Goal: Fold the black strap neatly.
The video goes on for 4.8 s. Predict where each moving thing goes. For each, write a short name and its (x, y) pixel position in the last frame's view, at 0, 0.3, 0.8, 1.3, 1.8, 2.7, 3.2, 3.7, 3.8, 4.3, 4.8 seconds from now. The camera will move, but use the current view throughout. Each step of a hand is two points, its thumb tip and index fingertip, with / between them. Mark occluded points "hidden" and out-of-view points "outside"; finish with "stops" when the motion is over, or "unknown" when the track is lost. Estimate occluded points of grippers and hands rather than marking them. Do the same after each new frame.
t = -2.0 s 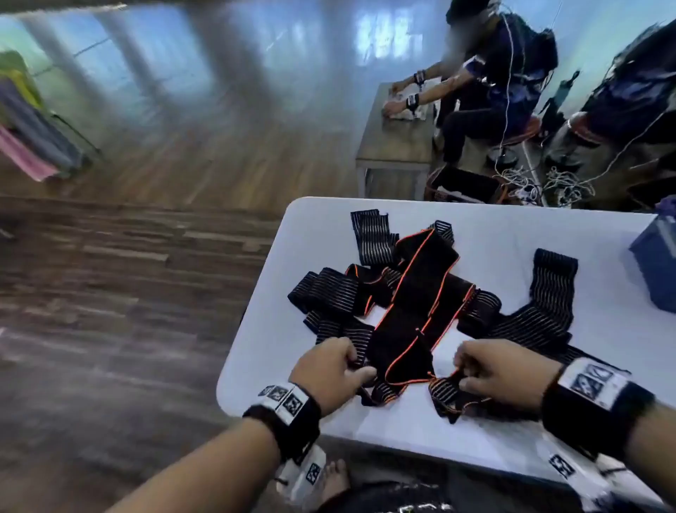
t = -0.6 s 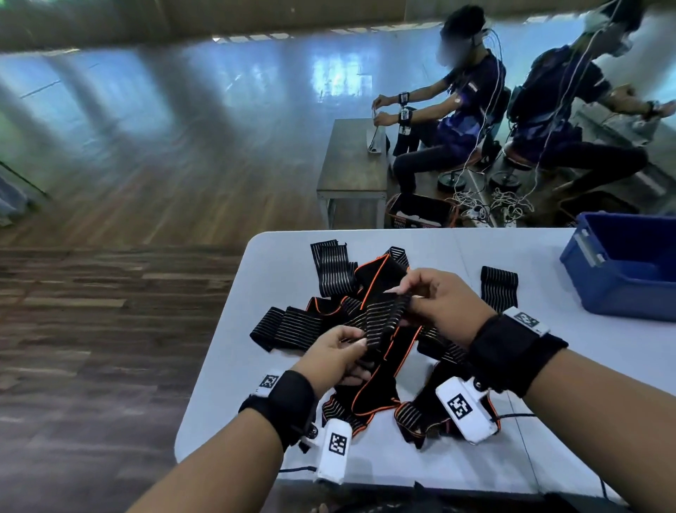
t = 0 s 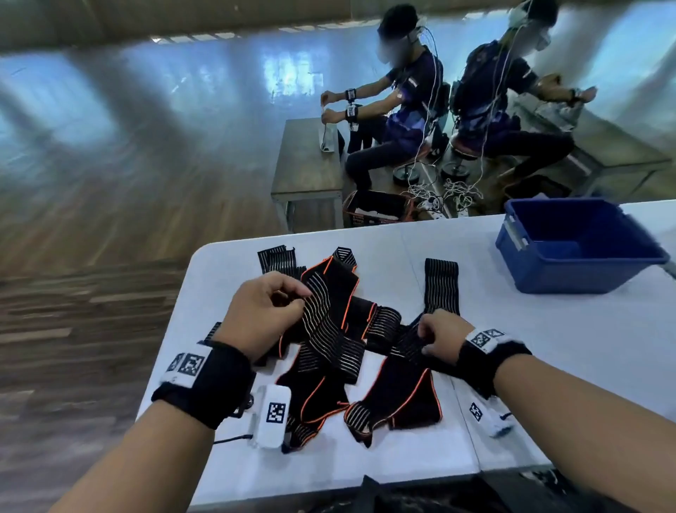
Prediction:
black strap with white stripes: (440, 293) (456, 297) (495, 291) (519, 231) (529, 157) (542, 209) outside outside outside (592, 256) (603, 164)
black strap with white stripes: (325, 330) (339, 337) (372, 301) (410, 201) (436, 191) (476, 225) (594, 128) hidden hidden hidden hidden
left hand: (300, 303)/(308, 298) (323, 315)/(332, 311) (355, 272)/(370, 262) (410, 156)/(429, 149) (427, 129)/(441, 118) (484, 132)/(505, 123) (568, 98)/(615, 84) (596, 167)/(608, 148) (599, 173)/(613, 145) (517, 176)/(532, 172) (531, 182)/(532, 173)
right hand: (426, 349)/(424, 339) (430, 350)/(421, 335) (457, 279)/(455, 276) (508, 139)/(511, 114) (504, 106)/(512, 101) (515, 192)/(527, 152) (606, 157)/(635, 127) (625, 159)/(654, 130) (633, 168)/(652, 140) (553, 176)/(552, 172) (566, 169)/(571, 137)

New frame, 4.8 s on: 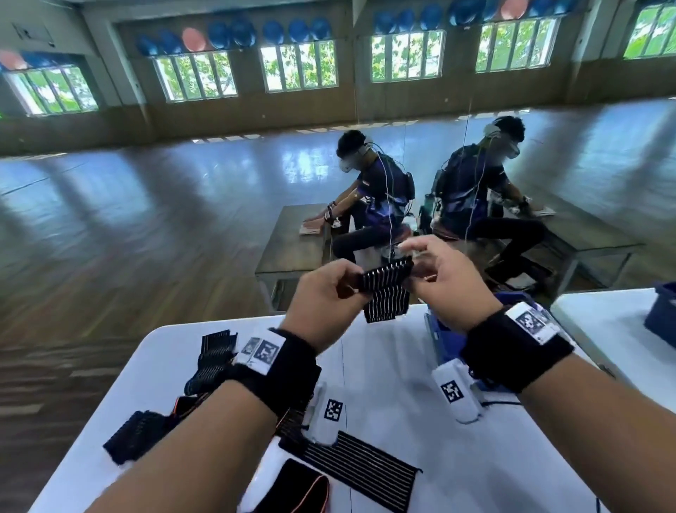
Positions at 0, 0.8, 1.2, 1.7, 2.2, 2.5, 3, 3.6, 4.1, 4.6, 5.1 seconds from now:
black strap with white stripes: (386, 290) (397, 418) (400, 428) (394, 423) (396, 435) (395, 437) (395, 440) (395, 439) (397, 445) (406, 451) (394, 452)
black strap with white stripes: (349, 462) (320, 467) (305, 459) stops
left hand: (369, 295)/(366, 288) (350, 485)/(343, 482) outside/(391, 508) outside/(389, 512) (392, 507)/outside outside outside outside/(374, 503) outside/(391, 506) outside/(392, 496) outside
right hand: (403, 283)/(400, 257) outside/(423, 508) outside/(414, 512) outside outside outside outside/(418, 506) outside outside outside (430, 507)/outside

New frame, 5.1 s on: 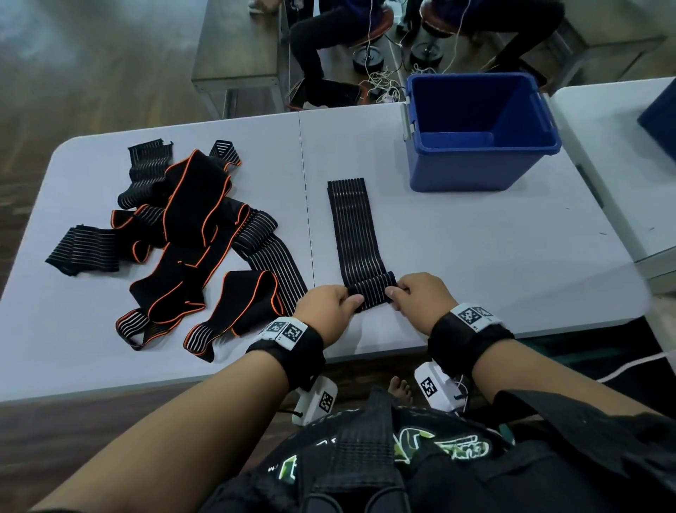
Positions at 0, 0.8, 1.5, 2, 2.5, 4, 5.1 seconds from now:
black strap with white stripes: (358, 245) (362, 251) (359, 256) (358, 255) (363, 254) (365, 255) (422, 243)
left hand: (361, 292)/(350, 312) (344, 302)/(352, 281) (354, 286)/(340, 309) (353, 285)/(344, 272) (353, 286)/(345, 294) (350, 265)/(349, 261) (408, 236)/(404, 234)
right hand: (389, 285)/(399, 306) (380, 307)/(386, 281) (391, 290)/(392, 300) (385, 286)/(377, 265) (382, 285)/(390, 294) (379, 271)/(382, 272) (458, 241)/(455, 236)

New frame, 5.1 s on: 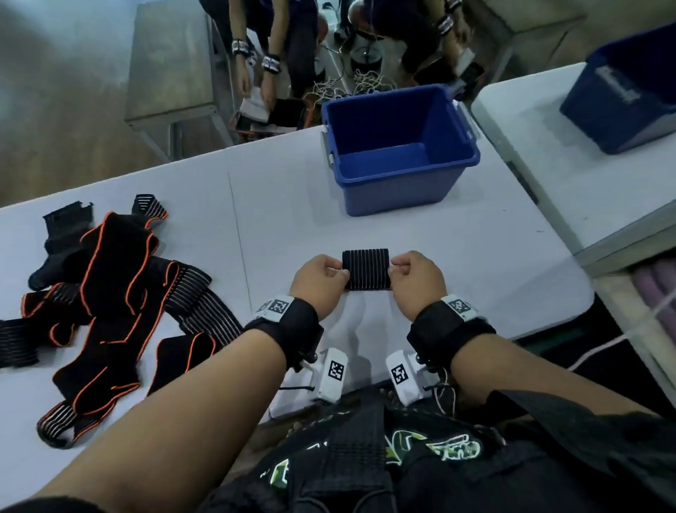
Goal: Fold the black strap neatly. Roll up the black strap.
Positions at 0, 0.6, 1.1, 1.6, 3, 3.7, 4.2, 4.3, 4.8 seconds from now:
black strap with white stripes: (367, 269) (465, 225) (458, 233) stops
black wrap with orange edges: (182, 358) (182, 358) (182, 358) (182, 358) (159, 383) (176, 360) (146, 334) (139, 323) (141, 240)
black wrap with orange edges: (97, 376) (97, 376) (97, 376) (97, 376) (94, 377) (36, 370) outside outside outside
left hand: (344, 270)/(341, 268) (440, 243)/(428, 227) (344, 258)/(348, 249) (156, 367)/(153, 365) (58, 439)/(49, 448) outside outside outside outside
right hand: (395, 267)/(393, 262) (493, 234)/(486, 223) (366, 261)/(362, 262) (251, 331)/(257, 336) (112, 403)/(98, 410) (96, 347)/(74, 361) outside/(3, 293) outside outside

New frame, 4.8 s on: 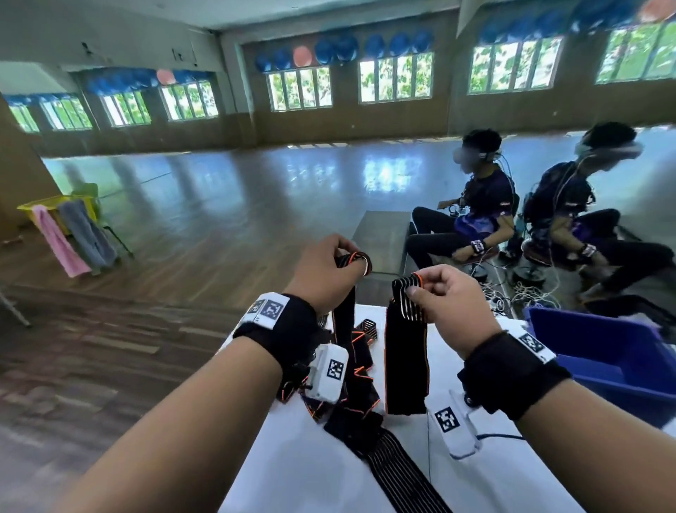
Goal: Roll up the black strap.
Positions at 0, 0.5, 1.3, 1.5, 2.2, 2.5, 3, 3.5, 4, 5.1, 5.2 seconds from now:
black wrap with orange edges: (406, 349) (472, 383) (475, 380) (465, 369) (494, 372) (486, 376) (478, 363) (496, 359) (497, 372) (460, 420) (460, 419)
black wrap with orange edges: (344, 312) (440, 345) (445, 343) (446, 361) hidden hidden hidden hidden hidden hidden hidden
left hand: (363, 261)/(358, 256) (474, 283)/(452, 268) (475, 271)/(462, 273) (497, 288)/(483, 285) (470, 307)/(475, 289) (488, 336)/(476, 314) (467, 306)/(475, 304) (483, 306)/(499, 299) (479, 336)/(497, 297) (450, 388)/(441, 370) (447, 420)/(439, 411)
right hand: (409, 291)/(413, 282) (493, 292)/(484, 283) (495, 319)/(490, 312) (492, 314)/(495, 306) (517, 320)/(504, 302) (510, 339)/(499, 315) (507, 327)/(508, 319) (509, 325)/(520, 314) (506, 366)/(512, 352) (476, 479)/(491, 473) (472, 481)/(488, 470)

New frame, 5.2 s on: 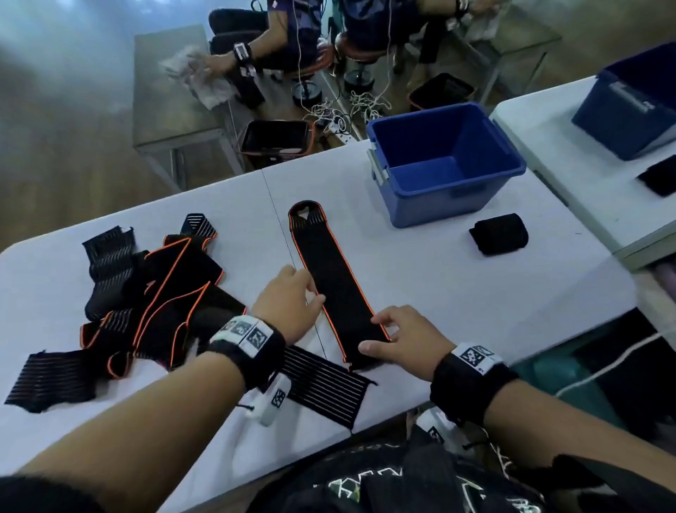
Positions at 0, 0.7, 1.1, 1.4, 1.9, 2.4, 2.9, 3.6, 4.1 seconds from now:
black strap with white stripes: (317, 383) (255, 405) (235, 388) stops
left hand: (323, 296)/(312, 289) (282, 398)/(274, 374) (353, 374)/(339, 348) (334, 357)/(331, 383) (337, 359)/(324, 354) (332, 376)/(337, 344) (334, 364)/(335, 347) (329, 354)/(322, 342) (329, 363)/(324, 333)
right hand: (362, 347)/(372, 321) (373, 356)/(363, 346) (371, 357)/(361, 347) (364, 349)/(357, 325) (364, 352)/(362, 328) (364, 367)/(359, 339) (365, 341)/(369, 345) (356, 333)/(377, 346) (353, 343)/(358, 332)

